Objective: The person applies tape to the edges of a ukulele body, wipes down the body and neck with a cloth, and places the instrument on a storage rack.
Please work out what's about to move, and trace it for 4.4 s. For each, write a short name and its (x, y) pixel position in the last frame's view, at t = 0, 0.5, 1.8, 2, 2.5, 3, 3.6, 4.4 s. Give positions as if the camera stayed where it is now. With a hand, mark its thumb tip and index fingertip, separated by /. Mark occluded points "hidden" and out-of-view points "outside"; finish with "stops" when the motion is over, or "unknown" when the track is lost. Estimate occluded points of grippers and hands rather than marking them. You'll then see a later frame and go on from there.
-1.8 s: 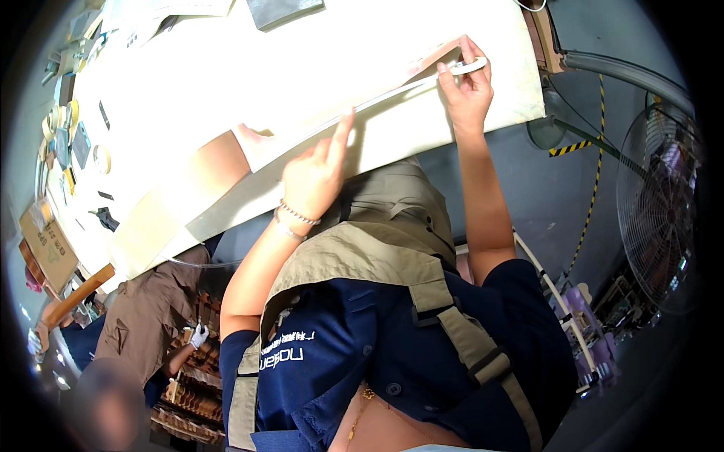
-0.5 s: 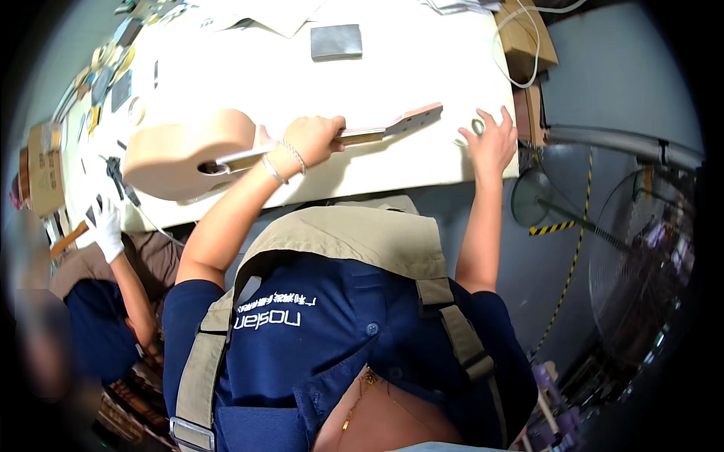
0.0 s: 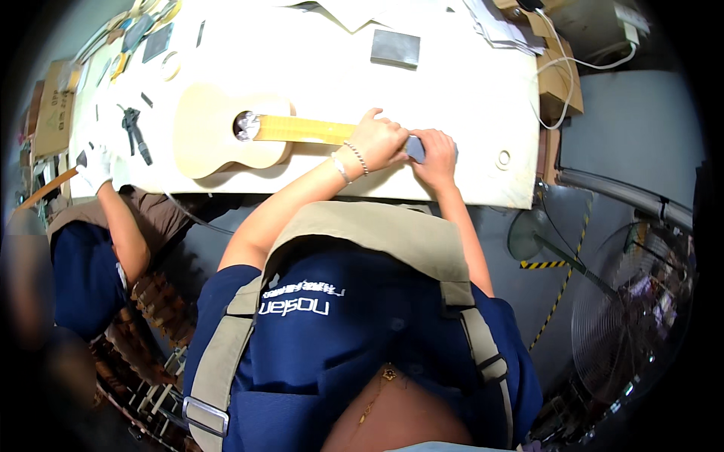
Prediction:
pale wooden ukulele with taped fretboard: (271, 128) (274, 129) (291, 128) (295, 130) (296, 130) (293, 128) (356, 219) outside
left hand: (403, 159)/(406, 134) (291, 139)/(289, 115) (211, 139)/(194, 124) (211, 140)/(195, 126) (209, 141)/(194, 126) (209, 141)/(193, 126) (254, 193)/(259, 131) (365, 322)/(398, 322)
right hand: (409, 151)/(414, 134) (425, 153)/(419, 135) (415, 143)/(409, 138) (419, 146)/(414, 140) (422, 152)/(417, 145) (415, 147)/(413, 141) (463, 328)/(492, 290) outside

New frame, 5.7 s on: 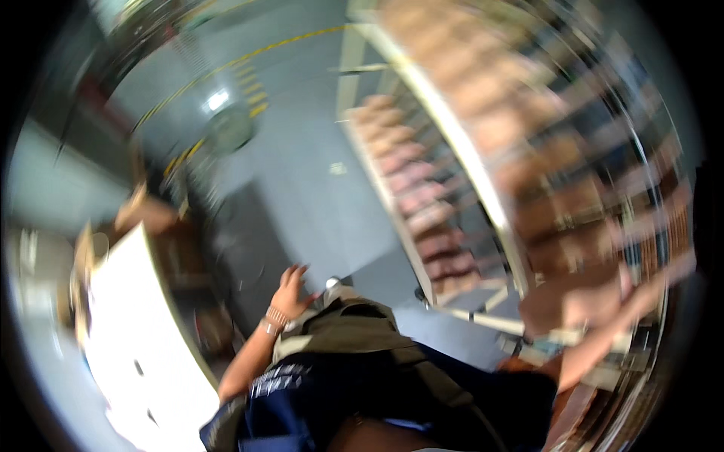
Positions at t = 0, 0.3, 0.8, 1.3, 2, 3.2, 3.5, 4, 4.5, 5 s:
wooden ukulele with a pale center stripe: (583, 303) (431, 290) (131, 420) (194, 440) (185, 433) (192, 424) stops
large newspaper sheet: (124, 375) (124, 375) (124, 375) (130, 390) (124, 385) stops
left hand: (317, 292)/(306, 263) (270, 302)/(258, 284) (174, 422)/(176, 427) (146, 386)/(136, 384) (124, 392)/(123, 393) (205, 438)/(200, 442) (212, 426)/(188, 436) (209, 426)/(190, 425) (213, 433)/(203, 431) (201, 435)/(185, 435)
right hand: (643, 253)/(648, 253) (465, 198)/(465, 200) (128, 288)/(132, 298) (175, 363)/(190, 374) (134, 363)/(113, 359) (169, 375)/(170, 373) (171, 374)/(174, 370) stops

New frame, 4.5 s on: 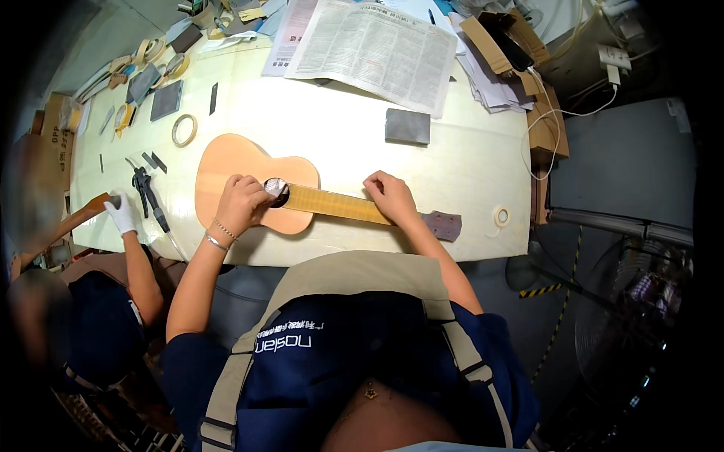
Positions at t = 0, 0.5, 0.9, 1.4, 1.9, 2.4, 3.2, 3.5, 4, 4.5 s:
wooden ukulele with a pale center stripe: (291, 197) (290, 193) (293, 193) (318, 166) (390, 182) (407, 181) stops
small white masking tape roll: (501, 216) (501, 216) (501, 216) (499, 215) (507, 263) (449, 230) (517, 250) (535, 235) (534, 236) (527, 234)
left hand: (267, 209)/(272, 197) (267, 193)/(268, 159) (286, 213)/(281, 196) (322, 164)/(328, 134) (330, 188)/(340, 187) (375, 206)/(383, 216) (305, 202)/(306, 200) (279, 184)/(282, 186) (278, 182)/(278, 185) (275, 197)/(285, 180)
right hand: (367, 184)/(371, 186) (370, 182)/(372, 183) (379, 183)/(380, 180) (496, 217)/(502, 218) (508, 267)/(505, 260) (411, 232)/(433, 208) (500, 242)/(528, 232) (520, 228)/(545, 223) (516, 227)/(543, 224) (511, 225)/(538, 221)

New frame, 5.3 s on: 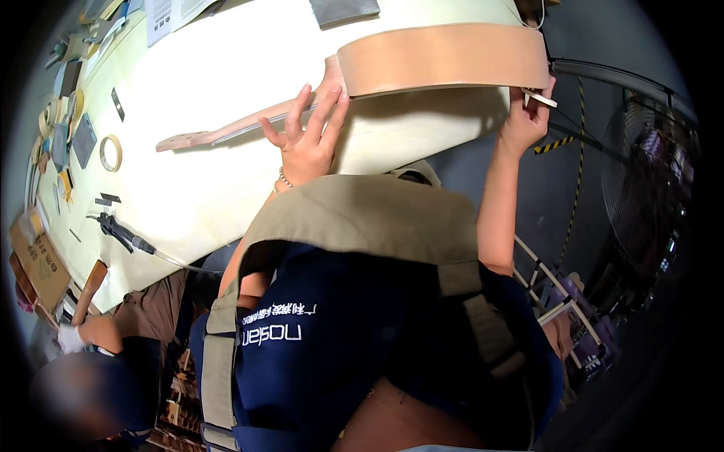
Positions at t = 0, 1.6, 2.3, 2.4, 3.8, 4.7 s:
wooden ukulele with a pale center stripe: (368, 70) hidden (64, 327) (64, 326) (65, 334) (235, 140)
small white masking tape roll: (540, 98) (627, 207) (602, 304) (603, 305) outside (313, 116)

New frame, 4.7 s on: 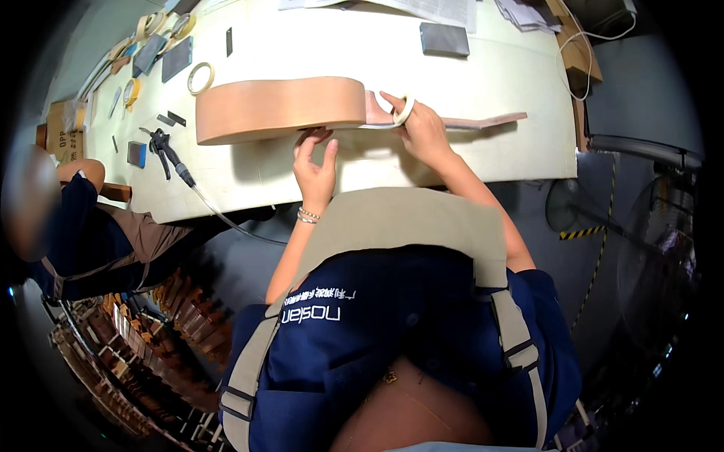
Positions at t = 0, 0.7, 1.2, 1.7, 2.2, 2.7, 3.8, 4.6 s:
wooden ukulele with a pale center stripe: (334, 105) (338, 109) (335, 113) (335, 114) (337, 114) (337, 116) (334, 115) (321, 121)
small white masking tape roll: (403, 111) (419, 120) (533, 146) (523, 137) (522, 137) (521, 136) (507, 178) (541, 139)
left hand: (335, 143)/(326, 133) (325, 146)/(326, 138) (308, 147)/(323, 135) (329, 153)/(344, 137) (351, 153)/(371, 128) (448, 150)/(475, 128) (472, 136)/(470, 135) (444, 133)/(437, 110)
right hand: (394, 131)/(383, 93) (402, 122)/(406, 93) (510, 136)/(537, 126) (503, 131)/(522, 118) (501, 129)/(524, 117) (499, 130)/(521, 117) (505, 170)/(516, 169) (452, 136)/(460, 112)

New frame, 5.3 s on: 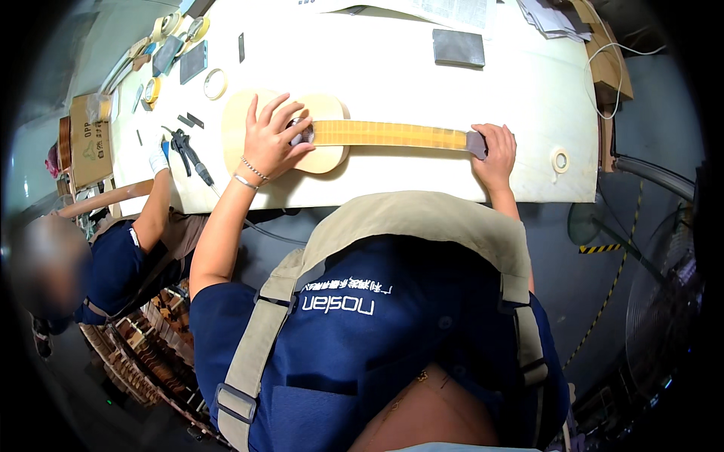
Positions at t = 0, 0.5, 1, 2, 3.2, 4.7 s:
wooden ukulele with a pale center stripe: (320, 133) (322, 122) (498, 329) (333, 449) hidden hidden
plain wooden ukulele with taped fretboard: hidden hidden hidden hidden outside (302, 141)
large newspaper sheet: (419, 11) (419, 11) (419, 11) hidden hidden outside
left hand: (308, 146)/(309, 121) (243, 139)/(234, 124) (398, 243)/(430, 211) (420, 353)/(432, 361) (417, 321)/(434, 316) (441, 32)/(438, 28)
right hand: (477, 144)/(477, 127) (429, 119)/(412, 114) (520, 388)/(521, 411) outside outside (397, 164)/(398, 128)

